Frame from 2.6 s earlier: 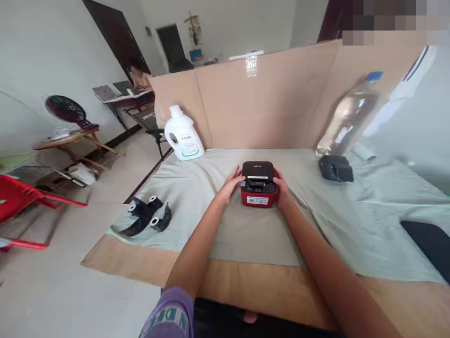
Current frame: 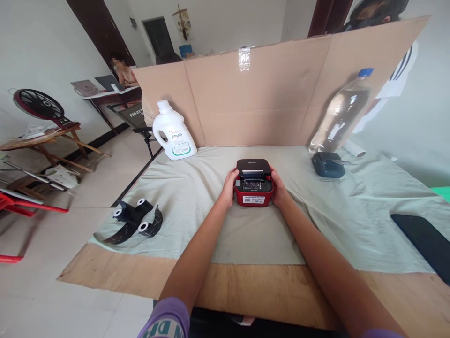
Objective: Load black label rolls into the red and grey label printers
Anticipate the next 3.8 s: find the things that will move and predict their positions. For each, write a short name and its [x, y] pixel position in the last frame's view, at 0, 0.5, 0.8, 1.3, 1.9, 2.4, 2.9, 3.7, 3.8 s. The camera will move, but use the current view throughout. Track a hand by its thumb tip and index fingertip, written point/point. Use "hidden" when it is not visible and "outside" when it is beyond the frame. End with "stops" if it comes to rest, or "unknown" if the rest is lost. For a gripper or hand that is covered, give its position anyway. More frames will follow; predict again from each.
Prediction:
red label printer with black lid: [253, 184] [253, 184] [253, 184] [253, 184] [250, 183] [181, 159] [181, 161] stops
left hand: [238, 171]/[239, 168] [239, 178]/[237, 171] [239, 178]/[237, 171] [237, 177]/[236, 171] [234, 178]/[234, 166] [172, 151]/[172, 148] [171, 156]/[172, 150] [224, 194]/[222, 185] [223, 194]/[221, 184]
right hand: [272, 171]/[265, 164] [268, 177]/[266, 165] [268, 177]/[265, 166] [268, 177]/[266, 165] [250, 199]/[260, 173] [182, 166]/[187, 148] unknown

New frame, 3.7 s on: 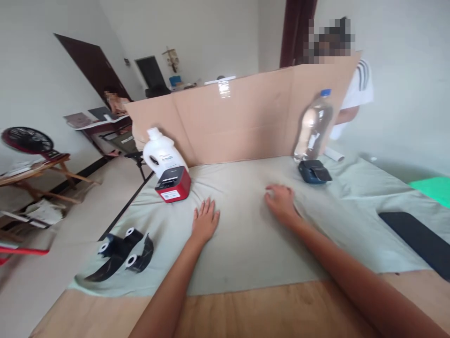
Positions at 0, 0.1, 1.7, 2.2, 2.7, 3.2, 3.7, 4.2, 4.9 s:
small grey label printer: [314, 172] [314, 172] [315, 172] [313, 173] [312, 178] [249, 192] [250, 200] stops
left hand: [217, 213]/[215, 203] [217, 212]/[214, 202] [276, 280]/[286, 254] [275, 279]/[285, 254] [276, 280]/[285, 254] [277, 281]/[284, 254] [264, 259]/[265, 259] [237, 196]/[237, 194] [239, 198]/[236, 200]
right hand: [266, 193]/[265, 189] [287, 184]/[291, 177] [310, 186]/[326, 173] [303, 178]/[320, 173] [303, 186]/[316, 177] [242, 201]/[250, 192] [240, 212]/[259, 192] [246, 215]/[256, 190] [247, 217]/[255, 193]

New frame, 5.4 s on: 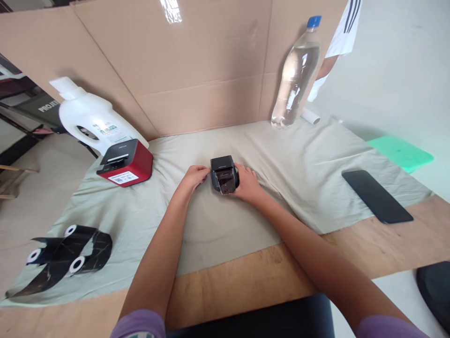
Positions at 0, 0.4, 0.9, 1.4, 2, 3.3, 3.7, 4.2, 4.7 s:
black label roll with white backing: hidden hidden hidden [225, 172] [224, 171] [115, 218] [118, 216] [140, 210] [140, 210]
left hand: [211, 174]/[208, 175] [210, 173]/[207, 176] [214, 172]/[211, 157] [211, 149]/[211, 149] [226, 166]/[228, 163] [123, 213]/[117, 210] [125, 216]/[108, 208] [118, 224]/[97, 216] [86, 272]/[65, 262]
right hand: [223, 191]/[231, 165] [235, 184]/[227, 167] [233, 158]/[234, 151] [238, 152]/[238, 149] [237, 153]/[237, 150] [241, 150]/[239, 150] stops

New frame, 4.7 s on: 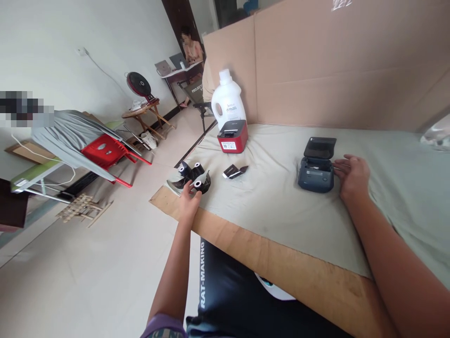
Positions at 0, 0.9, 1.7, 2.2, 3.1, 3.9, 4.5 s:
black label roll with white backing: [233, 172] [233, 172] [233, 172] [233, 172] hidden [225, 179] [222, 178]
black label roll with long tail: [198, 171] [250, 159] [318, 166] [317, 167] stops
left hand: [198, 191]/[192, 180] [252, 145]/[248, 136] [320, 161]/[317, 155] [304, 163]/[311, 161] unknown
right hand: [350, 160]/[345, 157] [344, 158]/[340, 158] [332, 161]/[328, 158] [349, 157]/[337, 157] stops

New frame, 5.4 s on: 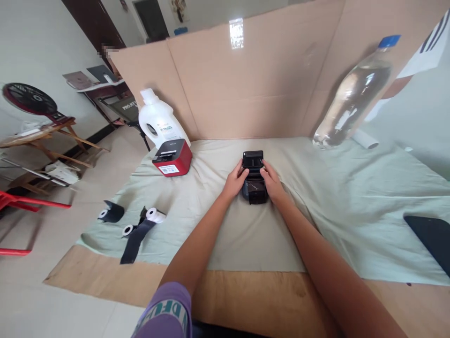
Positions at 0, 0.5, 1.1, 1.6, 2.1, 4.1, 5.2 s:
small grey label printer: [254, 179] [254, 185] [254, 184] [255, 186] [254, 187] [331, 159] [335, 162]
left hand: [248, 166]/[244, 157] [247, 173]/[248, 163] [247, 185]/[251, 166] [248, 197]/[256, 195] [247, 198]/[256, 197] [333, 175]/[326, 146] [166, 155]/[152, 158]
right hand: [261, 168]/[260, 160] [262, 173]/[269, 171] [262, 175]/[261, 164] [263, 170]/[260, 164] [257, 176]/[258, 162] [356, 138]/[334, 148] [217, 165]/[221, 148]

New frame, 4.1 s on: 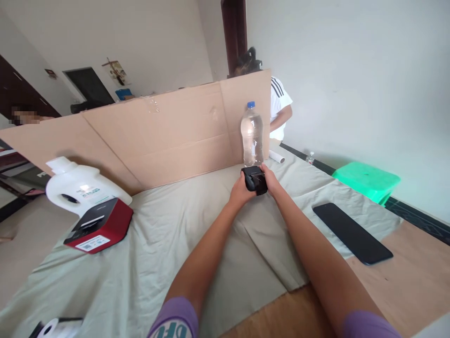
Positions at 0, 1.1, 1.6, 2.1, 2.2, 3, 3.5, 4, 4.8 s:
red label printer with black lid: [100, 225] [100, 222] [103, 217] [150, 200] [170, 211] [189, 216] stops
left hand: [259, 192]/[248, 170] [83, 226]/[59, 237] [77, 234]/[78, 230] [126, 221]/[132, 212] [144, 234]/[148, 221] [168, 237]/[166, 223] [166, 238]/[163, 223] stops
right hand: [260, 161]/[253, 170] [152, 217]/[158, 196] unknown

